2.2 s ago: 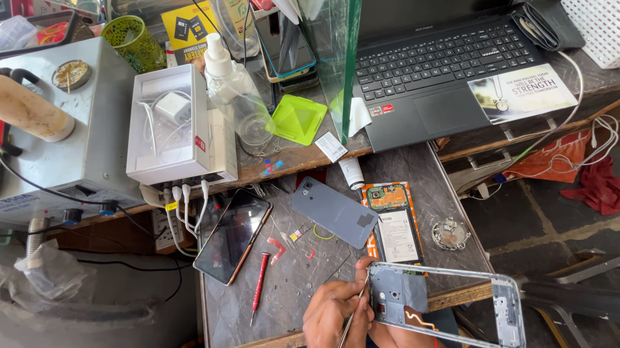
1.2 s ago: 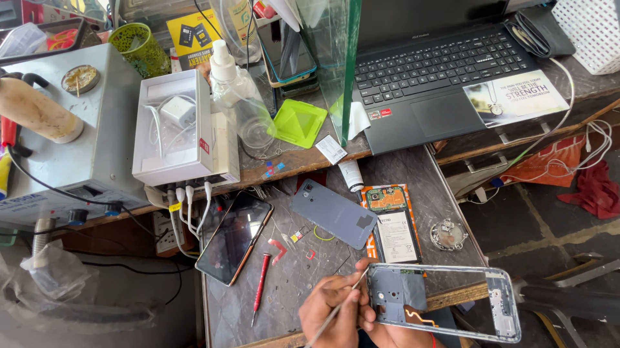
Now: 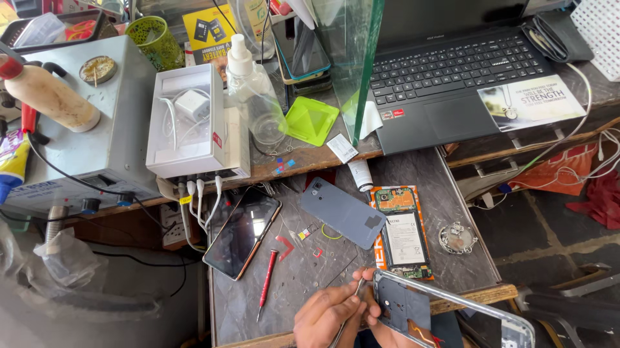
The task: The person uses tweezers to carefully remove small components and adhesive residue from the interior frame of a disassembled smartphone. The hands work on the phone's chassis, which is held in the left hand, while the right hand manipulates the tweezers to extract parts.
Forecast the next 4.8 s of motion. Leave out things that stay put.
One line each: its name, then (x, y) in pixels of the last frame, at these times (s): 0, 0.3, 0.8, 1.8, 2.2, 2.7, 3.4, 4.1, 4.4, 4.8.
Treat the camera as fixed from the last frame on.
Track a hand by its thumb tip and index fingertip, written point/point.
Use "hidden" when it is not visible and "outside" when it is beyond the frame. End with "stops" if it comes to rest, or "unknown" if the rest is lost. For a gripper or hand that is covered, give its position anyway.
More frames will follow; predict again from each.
grey smartphone frame: (449, 317) (450, 312) (449, 316) (452, 301) (450, 312) (444, 293) (451, 259) (457, 281) (453, 276) (446, 261)
metal tweezers: (347, 315) (310, 329) (337, 301) (264, 291) (330, 299) (338, 298) (354, 304) (367, 313) (365, 311) (364, 308)
left hand: (365, 303)/(353, 300) (334, 305)/(323, 292) (360, 291)/(363, 279) (290, 285)/(281, 278) (358, 304)/(355, 286) (365, 291)/(363, 282) (348, 331)/(343, 299) (371, 312)/(359, 323) (367, 309)/(356, 317) (369, 302)/(362, 304)
right hand: (399, 281)/(368, 273) (400, 284)/(370, 275) (406, 296)/(364, 281) (406, 270)/(363, 265) (415, 275)/(361, 267) (406, 291)/(365, 279) (397, 268)/(380, 269) (400, 278)/(385, 267) (400, 279)/(382, 259) (394, 269)/(379, 261)

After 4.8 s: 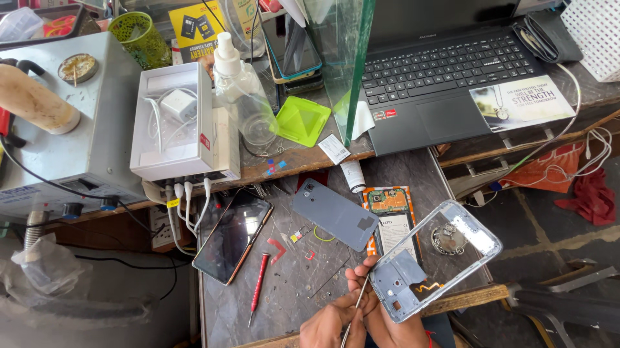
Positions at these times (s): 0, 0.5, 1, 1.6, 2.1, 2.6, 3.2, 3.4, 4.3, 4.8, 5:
grey smartphone frame: (436, 262) (441, 266) (444, 296) (447, 302) (433, 271) (431, 273) (424, 264) (424, 263) (431, 273) (416, 270) (417, 266)
metal tweezers: (355, 312) (359, 311) (355, 315) (356, 316) (352, 314) (355, 324) (355, 321) (354, 319) (347, 324) (350, 318) (341, 322)
left hand: (359, 305)/(352, 308) (361, 308)/(352, 315) (355, 328)/(361, 310) (355, 318)/(346, 329) (354, 312)/(350, 317) (358, 326)/(342, 329) (359, 315)/(344, 327) (357, 315)/(349, 325) (349, 320)/(336, 329) (353, 315)/(343, 321) (344, 315)/(341, 318)
right hand: (384, 271)/(369, 263) (387, 270)/(374, 268) (390, 286)/(375, 277) (384, 275)/(373, 275) (380, 276)/(372, 274) (385, 283)/(374, 277) (378, 279)/(370, 280) (375, 279)/(372, 279) (380, 284)/(370, 280) (373, 284)/(366, 292) (376, 283)/(368, 288)

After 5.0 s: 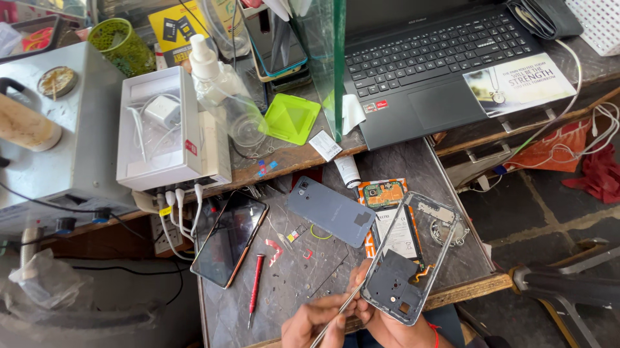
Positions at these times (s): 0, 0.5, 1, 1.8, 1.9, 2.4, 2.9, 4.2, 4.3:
grey smartphone frame: (411, 259) (415, 259) (419, 260) (417, 260) (419, 264) (426, 266) (418, 262) stops
metal tweezers: (336, 319) (345, 320) (344, 319) (337, 319) (344, 322) stops
left hand: (338, 312)/(336, 315) (343, 316)/(335, 326) (341, 316)/(338, 323) (338, 318)/(333, 321) (344, 319)/(334, 328) (349, 312)/(339, 329) (353, 315)/(340, 321) stops
right hand: (369, 278)/(362, 284) (372, 283)/(362, 280) (371, 284)/(361, 279) (374, 281)/(365, 278) (377, 283)/(364, 279) (371, 288)/(362, 281) (372, 288)/(363, 283) (364, 291)/(359, 288) (367, 294)/(361, 288)

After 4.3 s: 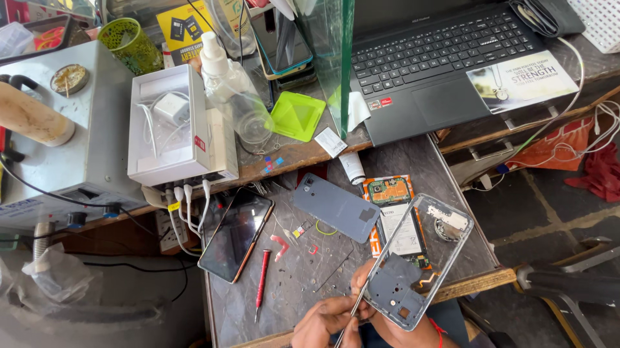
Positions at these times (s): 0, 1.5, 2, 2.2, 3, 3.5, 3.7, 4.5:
grey smartphone frame: (418, 262) (414, 268) (422, 276) (417, 275) (423, 276) (419, 271) (423, 272) (417, 277)
left hand: (354, 312)/(346, 319) (348, 312)/(343, 317) (357, 310)/(345, 319) (358, 310)/(345, 319) (357, 307)/(344, 319) (350, 310)/(345, 315) (353, 306)/(345, 309) (357, 302)/(350, 305)
right hand: (371, 291)/(365, 285) (371, 297)/(361, 289) (372, 284)/(360, 287) (359, 292)/(358, 293) (372, 291)/(363, 289) (363, 286)/(363, 288) (360, 295)/(362, 287) (361, 283)/(360, 291)

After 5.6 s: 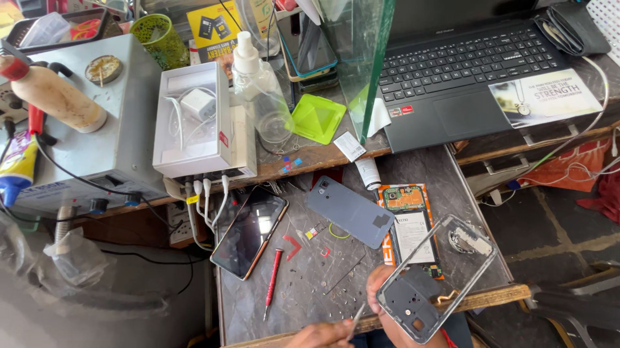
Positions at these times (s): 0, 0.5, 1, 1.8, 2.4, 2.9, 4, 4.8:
grey smartphone frame: (437, 278) (422, 290) (420, 298) (425, 306) (441, 285) (442, 294) (436, 261) (431, 264)
metal tweezers: (356, 324) (353, 330) (283, 326) (320, 313) (339, 316) (350, 332) (375, 314) (376, 313)
left hand: (348, 321)/(338, 327) (360, 329)/(340, 340) (286, 336)/(275, 333) (349, 316)/(331, 298) (336, 341)/(338, 310) (348, 347)/(346, 331) (373, 321)/(368, 316) (374, 314)/(372, 313)
right hand: (402, 294)/(383, 291) (401, 321)/(368, 305) (381, 317)/(362, 311) (354, 319)/(355, 310) (423, 311)/(390, 288) (401, 284)/(385, 279) (407, 266)/(392, 266) (415, 273)/(387, 265)

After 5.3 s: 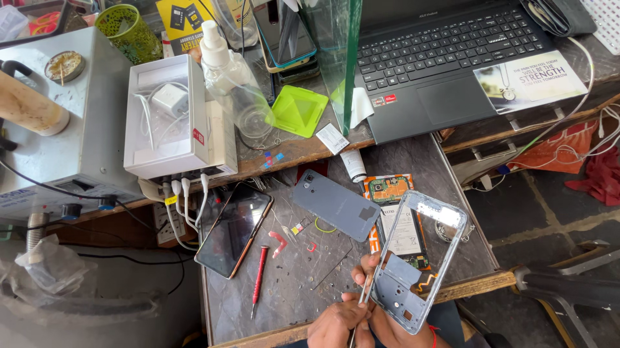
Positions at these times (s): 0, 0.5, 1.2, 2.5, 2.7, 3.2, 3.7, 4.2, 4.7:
grey smartphone frame: (418, 262) (421, 259) (415, 267) (407, 261) (407, 261) (408, 266) (405, 262) stops
left hand: (359, 310)/(359, 309) (358, 312)/(357, 310) (360, 311)/(354, 300) (359, 305)/(354, 309) (359, 302)/(355, 307) (362, 306)/(356, 307) (366, 302)/(360, 304) (363, 307)/(357, 310) (352, 299)/(354, 299)
right hand: (402, 273)/(371, 258) (394, 269)/(371, 258) (397, 275)/(376, 264) (395, 269)/(371, 272) (391, 265)/(369, 271) (392, 269)/(371, 275) (393, 274)/(368, 271) (385, 275)/(368, 271) (387, 277)/(368, 272)

